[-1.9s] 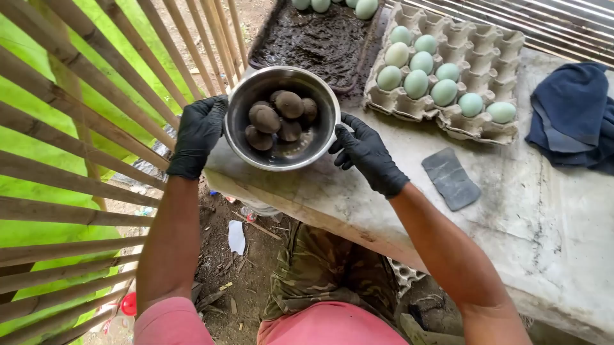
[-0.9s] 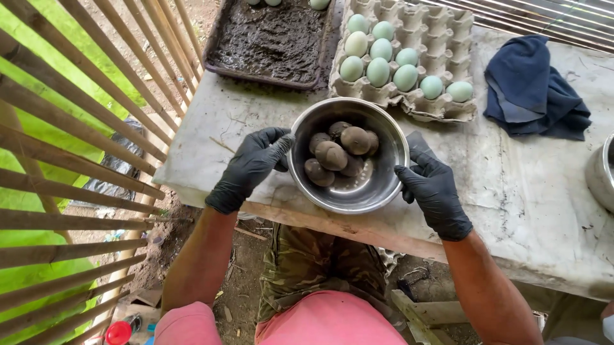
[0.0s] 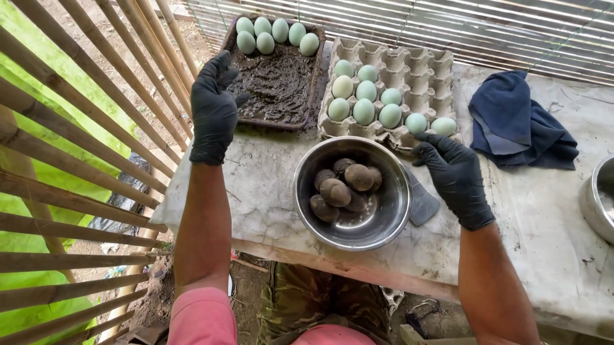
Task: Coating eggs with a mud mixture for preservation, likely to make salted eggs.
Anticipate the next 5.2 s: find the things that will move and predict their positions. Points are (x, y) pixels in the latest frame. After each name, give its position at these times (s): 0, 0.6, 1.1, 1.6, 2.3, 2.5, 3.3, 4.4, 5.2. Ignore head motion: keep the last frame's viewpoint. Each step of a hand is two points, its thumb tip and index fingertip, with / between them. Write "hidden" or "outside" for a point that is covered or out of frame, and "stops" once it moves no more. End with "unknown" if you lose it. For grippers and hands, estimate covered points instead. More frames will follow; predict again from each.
duck egg: (246, 42) (246, 42) (246, 42) (246, 42) (242, 52) (241, 56) (248, 58) (250, 71) (257, 78)
left hand: (224, 97)/(228, 54) (172, 97)/(175, 83) (193, 86)/(192, 75) (224, 48)/(244, 28) (234, 44)/(239, 40) (228, 49)/(239, 39) (242, 59)/(248, 51) (245, 52)/(240, 37) (258, 50)/(257, 62)
right hand: (418, 147)/(417, 135) (404, 160)/(400, 165) (425, 157)/(423, 166) (422, 164)/(419, 159) (419, 163)/(415, 155) (421, 163)/(418, 155) (416, 168)/(412, 161) stops

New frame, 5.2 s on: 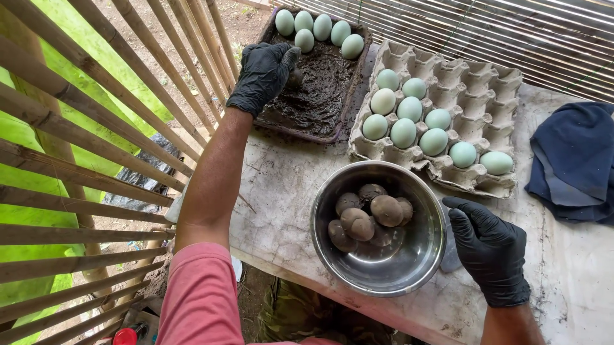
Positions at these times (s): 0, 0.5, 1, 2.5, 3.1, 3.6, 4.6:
duck egg: (293, 80) (293, 83) (294, 72) (312, 70) (296, 72) (290, 71) (280, 71)
left hand: (298, 49)/(295, 61) (300, 85)/(302, 54) (300, 59)/(294, 29) (316, 66)/(300, 64) (298, 51)/(277, 38) (278, 49)/(275, 10) (283, 63)/(264, 70)

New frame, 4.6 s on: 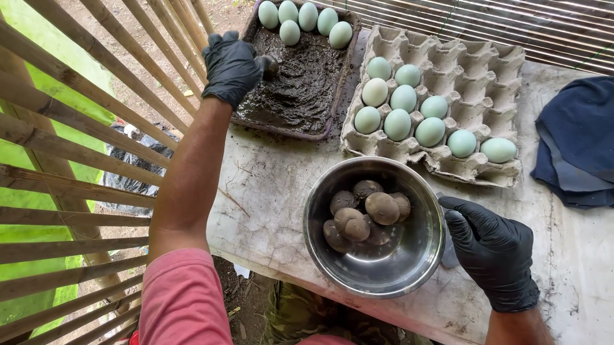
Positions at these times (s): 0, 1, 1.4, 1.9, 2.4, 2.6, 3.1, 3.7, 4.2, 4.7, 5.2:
duck egg: (268, 66) (279, 66) (297, 74) (306, 64) (313, 66) (313, 69) (313, 70) (314, 71) (314, 70) (312, 71) (315, 75)
left hand: (270, 58)/(252, 67) (283, 36)/(256, 44) (295, 28)/(295, 65) (310, 70)/(301, 55) (311, 78)/(312, 56) (314, 63)/(322, 48) (293, 66)/(324, 50) (277, 71)/(315, 68) (271, 75)/(315, 69) (274, 80)/(308, 61) (325, 74)/(324, 60)
right hand: (450, 213)/(450, 200) (450, 216)/(448, 202) (448, 217)/(448, 203) (446, 218)/(446, 204) (450, 217)/(448, 204) (449, 217)/(448, 203) (447, 218)/(446, 203) (447, 221)/(446, 205) (446, 222)/(444, 207) stops

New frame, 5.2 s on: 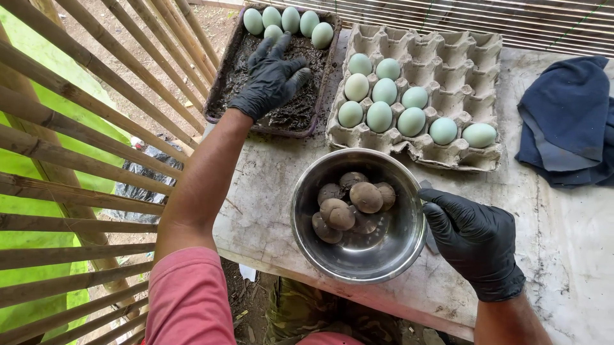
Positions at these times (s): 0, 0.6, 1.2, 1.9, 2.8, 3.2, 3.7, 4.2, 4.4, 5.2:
duck egg: (300, 74) (302, 83) (303, 80) (272, 60) (281, 80) (272, 64) (309, 107) (345, 176) (343, 178) (338, 173)
left hand: (309, 72)/(308, 59) (302, 46)/(297, 51) (306, 97)/(289, 77) (268, 42)/(260, 57) (288, 79)/(266, 44) (276, 75)/(258, 37) (308, 113)/(308, 94) (350, 193)/(335, 169) (349, 194)/(335, 174) (301, 98)/(296, 74)

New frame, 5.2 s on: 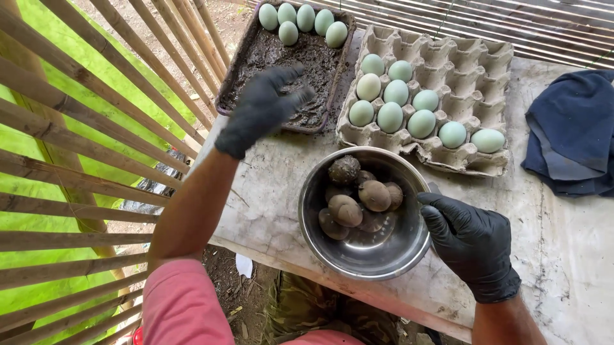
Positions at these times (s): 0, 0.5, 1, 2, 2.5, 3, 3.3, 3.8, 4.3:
duck egg: (288, 33) (289, 28) (292, 39) (301, 67) (310, 71) (298, 56) (277, 53) (275, 56) (264, 68)
left hand: (313, 94)/(309, 69) (293, 26)/(278, 25) (293, 39)/(285, 24) (303, 44)/(285, 63) (313, 67)/(305, 68) (307, 55)/(295, 38) (272, 37)/(278, 22) (280, 53)/(280, 45) (266, 75)/(258, 59)

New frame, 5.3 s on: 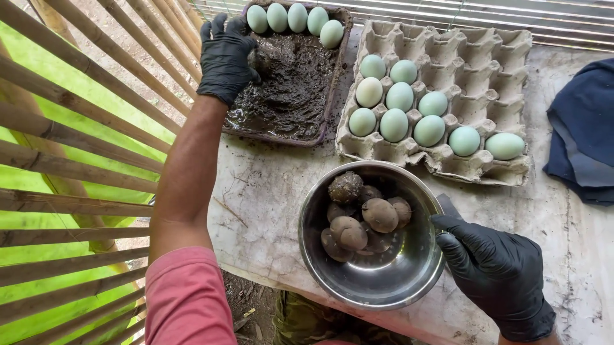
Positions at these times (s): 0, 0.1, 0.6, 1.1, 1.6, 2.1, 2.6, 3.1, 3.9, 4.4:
duck egg: (259, 62) (260, 55) (267, 53) (257, 53) (266, 64) (277, 74) (289, 76) (282, 89) (271, 84) (259, 49)
left hand: (260, 83)/(255, 48) (260, 50)/(251, 33) (277, 59)/(265, 44) (260, 34)/(242, 34) (266, 16)/(265, 49) (275, 32)/(256, 55) (296, 60)/(273, 77) (287, 77)/(273, 70) (283, 86)/(261, 84) (270, 50)/(267, 52)
right hand: (443, 235)/(441, 219) (444, 235)/(442, 218) (443, 234)/(441, 217) (441, 236)/(440, 219) (442, 239)/(438, 221) (440, 241)/(437, 224) (437, 241)/(435, 225) (439, 242)/(434, 227) (436, 242)/(432, 228) (436, 239)/(434, 223)

